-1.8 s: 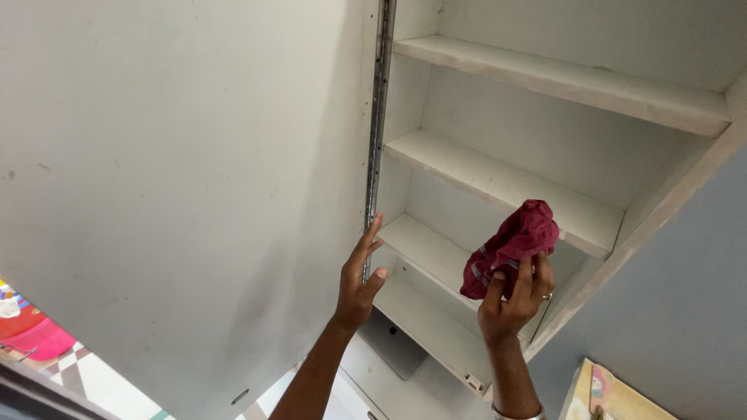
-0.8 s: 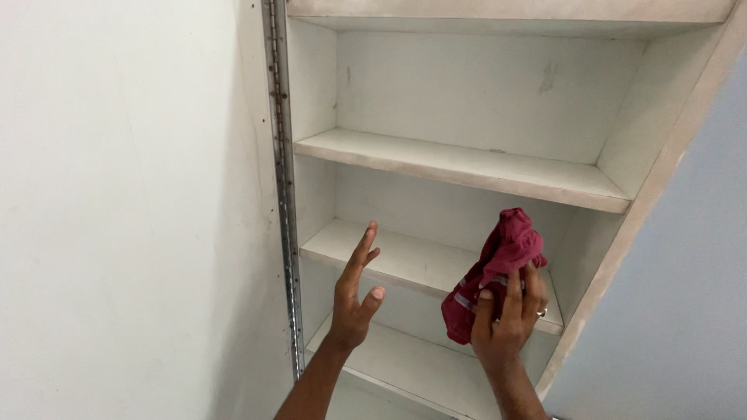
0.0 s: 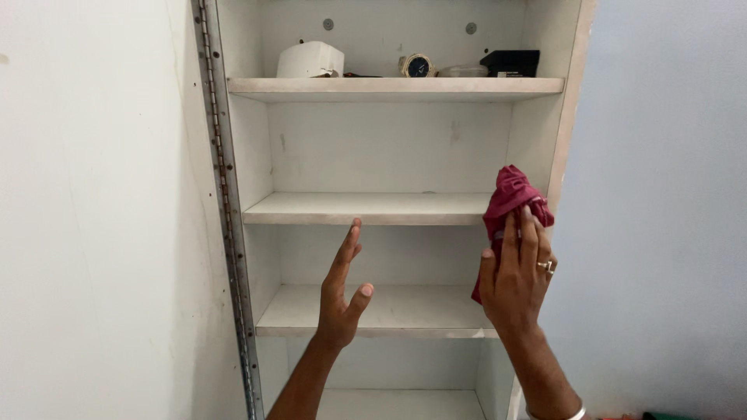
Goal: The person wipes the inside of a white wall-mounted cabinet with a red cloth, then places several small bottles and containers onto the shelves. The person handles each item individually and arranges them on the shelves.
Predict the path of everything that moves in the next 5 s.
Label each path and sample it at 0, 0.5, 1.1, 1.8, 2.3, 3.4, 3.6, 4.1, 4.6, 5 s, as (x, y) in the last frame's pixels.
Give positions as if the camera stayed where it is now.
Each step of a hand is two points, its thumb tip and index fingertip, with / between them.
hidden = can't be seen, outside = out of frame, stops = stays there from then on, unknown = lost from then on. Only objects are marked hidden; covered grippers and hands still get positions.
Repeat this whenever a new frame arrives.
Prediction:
red cloth: (509, 210) (514, 225) (523, 270) (515, 244) (515, 242) (454, 238) (431, 236) (375, 240) (344, 245) (310, 247)
left hand: (371, 284)/(354, 227) (408, 253)/(392, 199) (421, 241)/(403, 190) (401, 234)/(380, 183) (373, 236)/(353, 186) (281, 249)/(259, 199) (258, 256)/(235, 204) (203, 281)/(171, 232) (179, 295)/(157, 243) (159, 298)/(142, 244)
right hand: (492, 249)/(514, 216) (499, 216)/(525, 194) (497, 214)/(499, 210) (466, 196)/(493, 225) (461, 194)/(477, 201) (399, 189)/(426, 206) (374, 190)/(401, 203) (317, 198)/(348, 214) (287, 202)/(320, 219) (252, 207)/(286, 222)

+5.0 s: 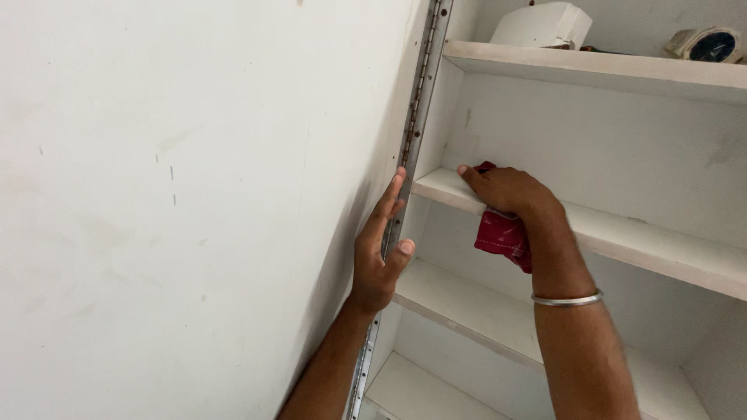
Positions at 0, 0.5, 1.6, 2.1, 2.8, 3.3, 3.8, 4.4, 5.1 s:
red cloth: (501, 231) (473, 223) (458, 220) (460, 223) (464, 236) (458, 246) (448, 277) (430, 311) (422, 319)
left hand: (410, 238)/(396, 175) (401, 242)/(386, 179) (396, 250)/(385, 186) (399, 248)/(390, 185) (399, 250)/(390, 186) (398, 262)/(393, 198) (401, 269)/(398, 210) (406, 274)/(401, 221) (405, 278)/(402, 228)
right hand: (464, 168)/(481, 194) (451, 173)/(461, 190) (434, 171)/(442, 190) (433, 173)/(441, 186) (441, 187)/(432, 174) (449, 196)/(434, 185) (456, 223)/(438, 211) (434, 262)/(423, 247) (411, 269)/(416, 264)

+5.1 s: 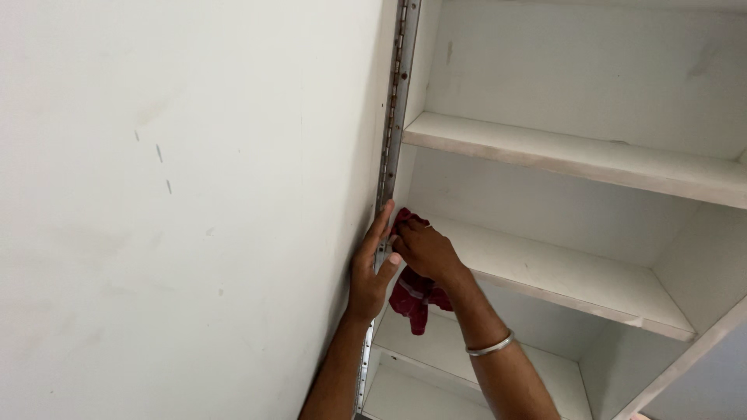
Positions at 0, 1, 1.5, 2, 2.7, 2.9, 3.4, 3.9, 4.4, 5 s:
red cloth: (414, 288) (409, 277) (415, 286) (446, 305) (498, 337) (515, 343) (562, 361) (580, 371) (608, 381) (611, 382)
left hand: (398, 254)/(386, 204) (403, 262)/(388, 210) (412, 284)/(398, 230) (457, 310)/(436, 250) (531, 352)/(499, 282) (552, 357)/(520, 288) (622, 378)/(582, 305) (654, 391)/(614, 319) (699, 401)/(652, 325) (694, 402)/(656, 329)
right hand: (397, 242)/(400, 236) (396, 231)/(405, 221) (410, 240)/(418, 230) (443, 257)/(450, 247) (502, 287)/(506, 275) (520, 292)/(525, 279) (572, 309)/(574, 299) (604, 322)/(608, 313) (633, 336)/(621, 320) (628, 331)/(653, 331)

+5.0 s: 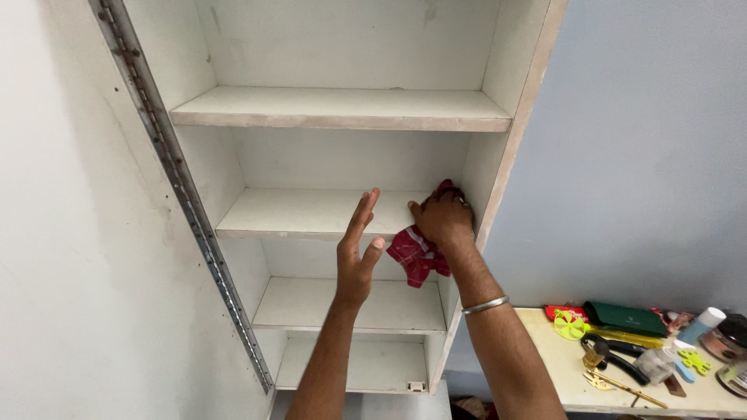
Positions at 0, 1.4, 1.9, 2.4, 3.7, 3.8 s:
red cloth: (417, 250) (420, 288) (393, 278) (348, 269) (240, 270) (239, 271)
left hand: (384, 238)/(370, 193) (349, 250)/(343, 202) (296, 246)/(287, 198) (220, 246)/(209, 199) (104, 257)/(105, 210) (104, 257)/(106, 210)
right hand: (413, 204)/(440, 197) (427, 224)/(434, 226) (385, 211)/(392, 212) (334, 204)/(343, 202) (205, 219)/(208, 206) (203, 219)/(206, 205)

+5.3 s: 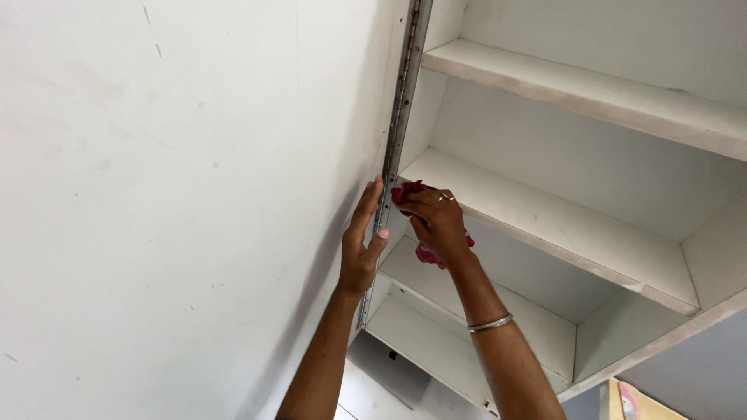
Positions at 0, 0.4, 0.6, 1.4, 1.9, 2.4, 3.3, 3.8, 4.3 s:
red cloth: (425, 243) (410, 289) (405, 294) (391, 310) (386, 297) (386, 289) (388, 293) (407, 301) (437, 318)
left hand: (388, 228)/(378, 182) (387, 255)/(374, 213) (384, 261)/(372, 220) (380, 258)/(370, 226) (372, 255)/(364, 225) (369, 256)/(363, 229) (383, 254)/(384, 227) (407, 263)/(408, 235) (449, 284)/(450, 253)
right hand: (411, 214)/(400, 206) (410, 248)/(400, 239) (404, 258)/(395, 248) (386, 272)/(378, 265) (393, 259)/(384, 251) (393, 256)/(391, 242) (392, 258)/(397, 235) (414, 268)/(423, 248) (449, 285)/(461, 267)

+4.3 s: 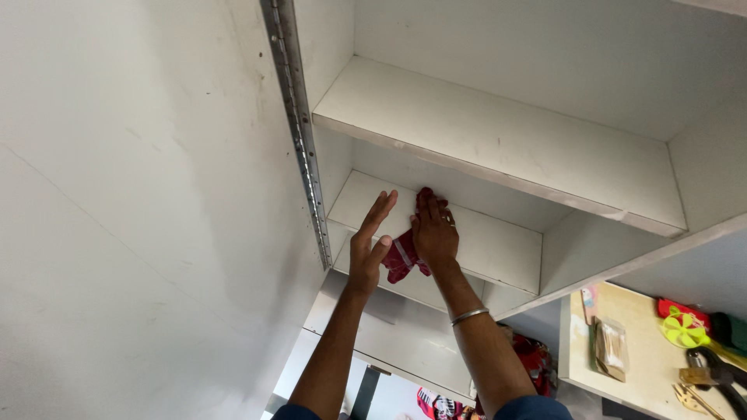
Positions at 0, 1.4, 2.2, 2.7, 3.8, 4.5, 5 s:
red cloth: (405, 253) (481, 283) (478, 274) (481, 276) (495, 279) (391, 266) (362, 264)
left hand: (390, 238)/(394, 196) (490, 251)/(493, 214) (466, 230)/(479, 202) (463, 229)/(477, 201) (419, 255)/(431, 221) (349, 251)/(352, 213) (324, 258)/(322, 221)
right hand: (413, 218)/(423, 196) (506, 249)/(538, 234) (513, 243)/(550, 237) (519, 251)/(557, 243) (482, 289)/(513, 271) (402, 261)/(416, 233) (376, 256)/(375, 224)

